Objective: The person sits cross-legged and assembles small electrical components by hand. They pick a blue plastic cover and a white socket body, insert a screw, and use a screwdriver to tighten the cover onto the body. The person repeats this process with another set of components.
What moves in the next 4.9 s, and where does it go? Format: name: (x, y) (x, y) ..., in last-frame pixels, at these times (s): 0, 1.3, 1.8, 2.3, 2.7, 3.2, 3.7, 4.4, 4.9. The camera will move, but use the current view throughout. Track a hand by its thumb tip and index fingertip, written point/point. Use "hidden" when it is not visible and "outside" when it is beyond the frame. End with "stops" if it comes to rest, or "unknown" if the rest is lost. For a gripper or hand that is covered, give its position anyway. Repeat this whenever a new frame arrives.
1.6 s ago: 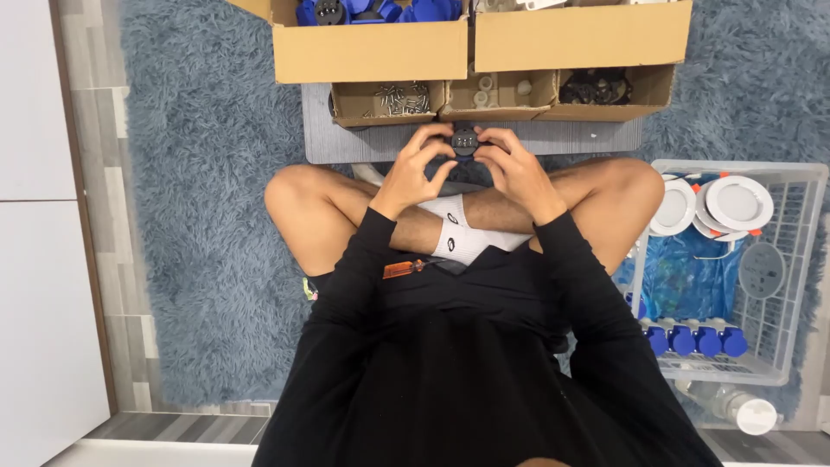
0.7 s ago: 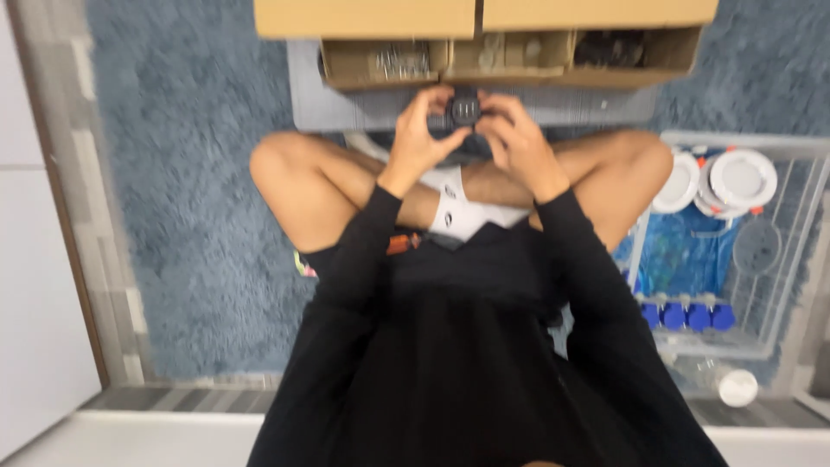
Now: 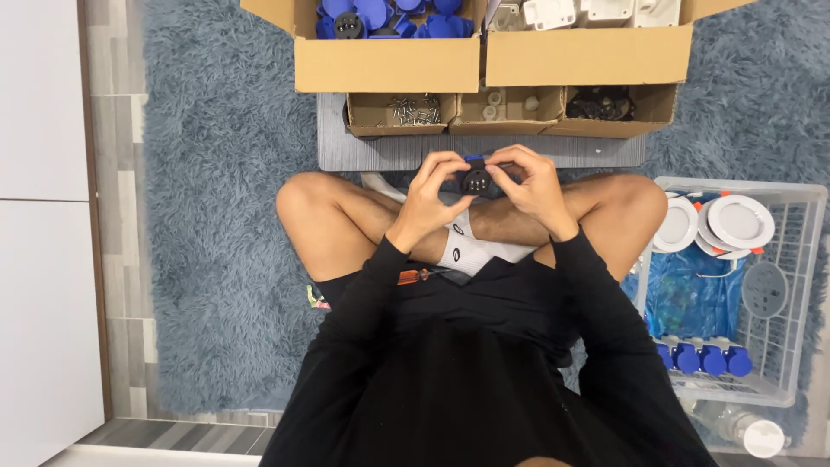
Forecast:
blue socket cover with black insert: (476, 179) (356, 181) (364, 181) (361, 176) (365, 170) (416, 192) (458, 221) (430, 214) (412, 208)
white socket body: (550, 13) (550, 13) (550, 13) outside outside (485, 200) (478, 219) (436, 206) (424, 199)
left hand: (474, 194)/(469, 165) (334, 180)/(352, 153) (341, 175)/(358, 152) (341, 177)/(353, 150) (350, 171)/(357, 144) (434, 219)/(418, 167) (468, 243)/(464, 205) (443, 213)/(438, 176) (422, 204)/(422, 181)

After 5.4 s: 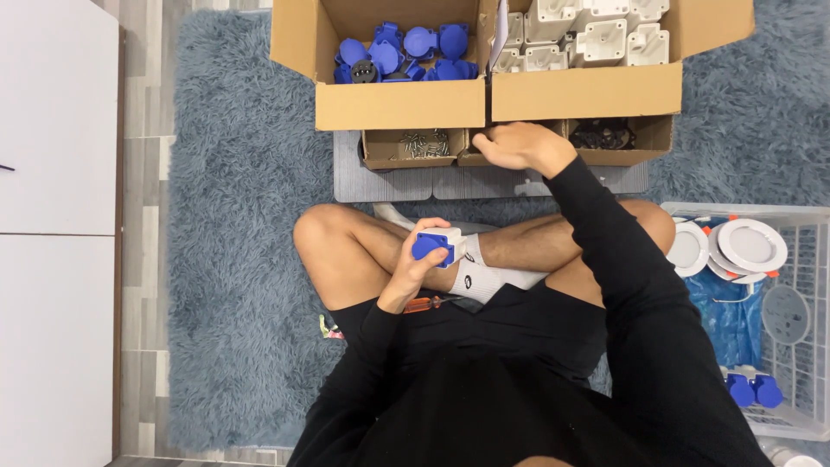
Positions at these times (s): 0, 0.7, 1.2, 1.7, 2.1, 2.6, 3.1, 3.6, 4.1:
blue socket cover with black insert: (432, 249) (423, 240) (432, 243) (441, 247) (462, 262) (470, 258) (462, 195) (472, 182) (474, 179)
white socket body: (444, 240) (438, 234) (445, 235) (451, 235) (461, 242) (470, 240) (459, 200) (470, 190) (471, 188)
small translucent white plug: hidden (479, 210) (466, 244) (471, 244) (482, 246) hidden hidden hidden hidden
orange-handled screwdriver: (428, 304) (428, 304) (428, 304) (428, 304) (428, 304) (428, 304) (423, 304) (428, 308) (502, 267)
left hand: (450, 250)/(446, 224) (440, 236)/(441, 215) (450, 242)/(446, 218) (466, 254)/(456, 223) (488, 271)/(466, 230) (490, 267)/(476, 223) (478, 214)/(462, 173) (485, 204)/(465, 163) (483, 201)/(463, 163)
right hand: (477, 140)/(490, 147) (484, 216)/(478, 204) (470, 249)/(468, 240) (474, 249)/(474, 249) (480, 246)/(483, 248) (492, 235)/(474, 249) (437, 321)/(434, 309) (437, 312)/(430, 298) (494, 277)/(495, 258)

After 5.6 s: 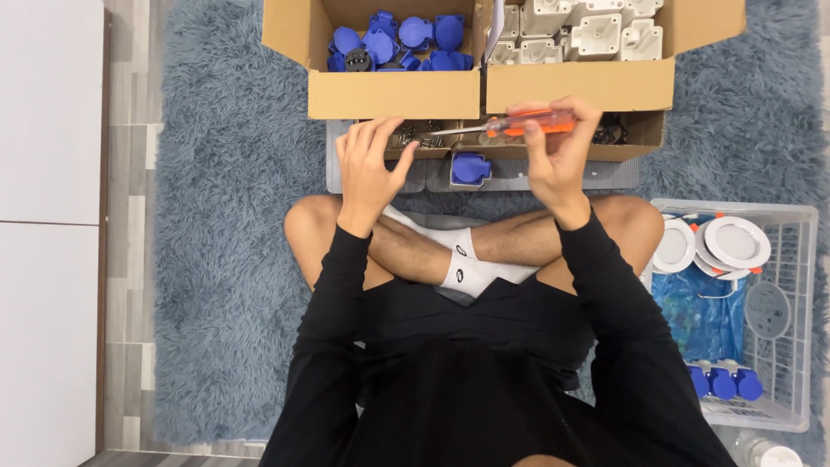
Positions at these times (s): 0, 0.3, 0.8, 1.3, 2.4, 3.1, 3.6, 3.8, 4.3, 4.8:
orange-handled screwdriver: (512, 126) (523, 123) (545, 119) (547, 126) (534, 102) (508, 97) (496, 91) stops
small metal screw: (423, 135) (410, 135) (406, 130) (403, 137) (478, 153) stops
left hand: (416, 142)/(403, 121) (415, 137)/(414, 129) (408, 142)/(405, 132) (401, 143)/(400, 134) (480, 188)/(464, 158) (478, 186)/(465, 165) stops
right hand: (531, 120)/(550, 105) (558, 114)/(576, 101) (584, 112)/(603, 101) (576, 127)/(604, 108) (561, 82)/(571, 66) (504, 99)/(523, 44) (509, 100)/(506, 47) (488, 108)/(499, 48) (497, 112)/(487, 49) (467, 96)/(487, 52)

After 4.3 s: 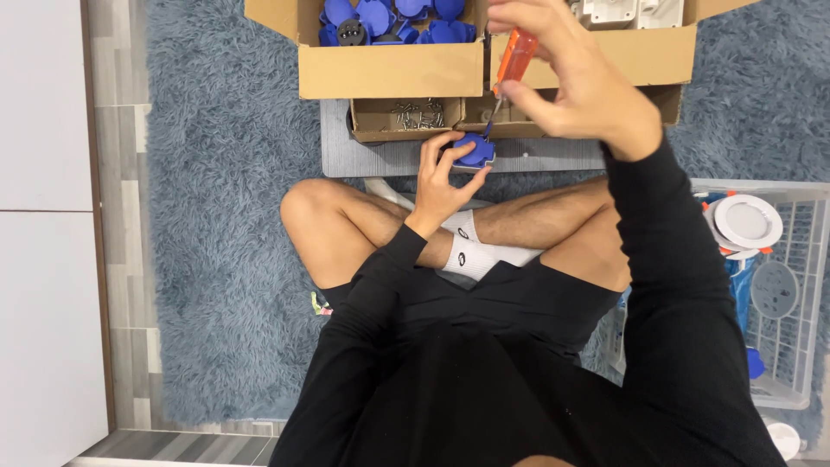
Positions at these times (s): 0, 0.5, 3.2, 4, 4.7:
orange-handled screwdriver: (508, 75) (509, 74) (526, 110) (481, 119) (558, 148)
left hand: (484, 168)/(471, 146) (485, 168)/(471, 144) (488, 174)/(474, 151) (490, 172)/(477, 147) (434, 133)/(426, 116)
right hand: (508, 88)/(499, 17) (476, 69)/(499, 19) (503, 103)/(542, 92) (478, 125)/(490, 111) (579, 149)/(611, 139)

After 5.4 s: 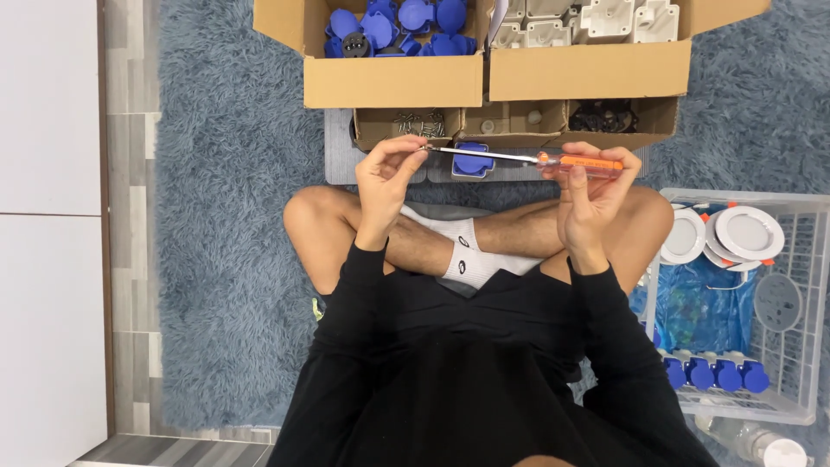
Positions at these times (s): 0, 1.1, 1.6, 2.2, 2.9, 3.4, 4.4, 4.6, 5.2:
orange-handled screwdriver: (558, 162) (600, 130) (537, 140) (510, 135) (514, 133) (501, 138) (503, 133) stops
small metal screw: (425, 148) (487, 164) (476, 171) (473, 173) (477, 172) (475, 172) hidden hidden hidden
left hand: (423, 152)/(418, 145) (482, 184)/(471, 153) (480, 178)/(471, 157) stops
right hand: (582, 164)/(610, 154) (609, 126)/(675, 89) (548, 151)/(571, 96) (506, 143)/(500, 93) (471, 132)/(507, 92) (507, 159)/(486, 99) (483, 142)/(483, 100) (462, 130)/(494, 90) (477, 141)/(485, 98)

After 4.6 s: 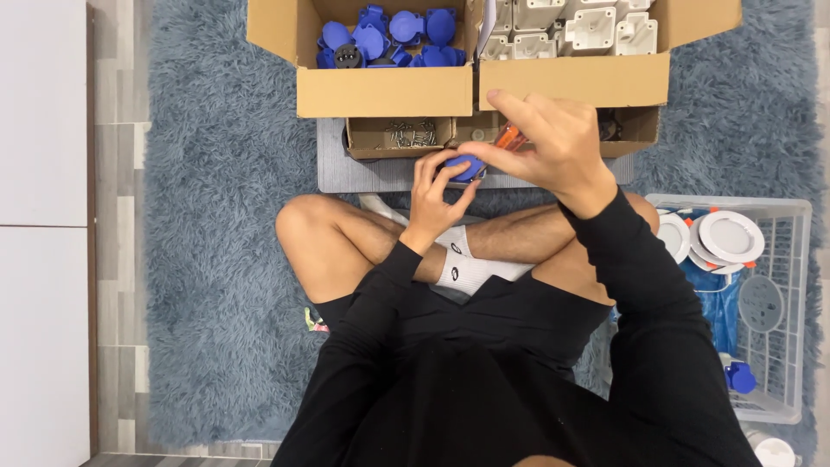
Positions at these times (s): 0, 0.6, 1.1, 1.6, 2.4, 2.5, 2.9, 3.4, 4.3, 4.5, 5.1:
orange-handled screwdriver: (507, 139) (504, 136) (502, 144) (504, 136) (496, 139) (502, 136) (513, 151) (467, 137) (514, 132) (521, 132) (534, 133)
left hand: (475, 181)/(467, 165) (475, 183)/(467, 165) (476, 181)/(469, 164) (476, 179)/(469, 161) (476, 181)/(468, 162) (476, 179)/(468, 161) (479, 179)/(471, 162) (480, 181)/(473, 162) (410, 136)/(407, 121) (409, 135)/(410, 126) (412, 138)/(412, 131)
right hand: (463, 135)/(495, 96) (478, 146)/(487, 104) (514, 146)/(475, 92) (464, 136)/(481, 100) (482, 147)/(479, 103) (480, 141)/(491, 94) (497, 151)/(508, 111) (472, 143)/(482, 119) (544, 135)/(566, 112) (551, 134)/(575, 112) (568, 134)/(590, 114)

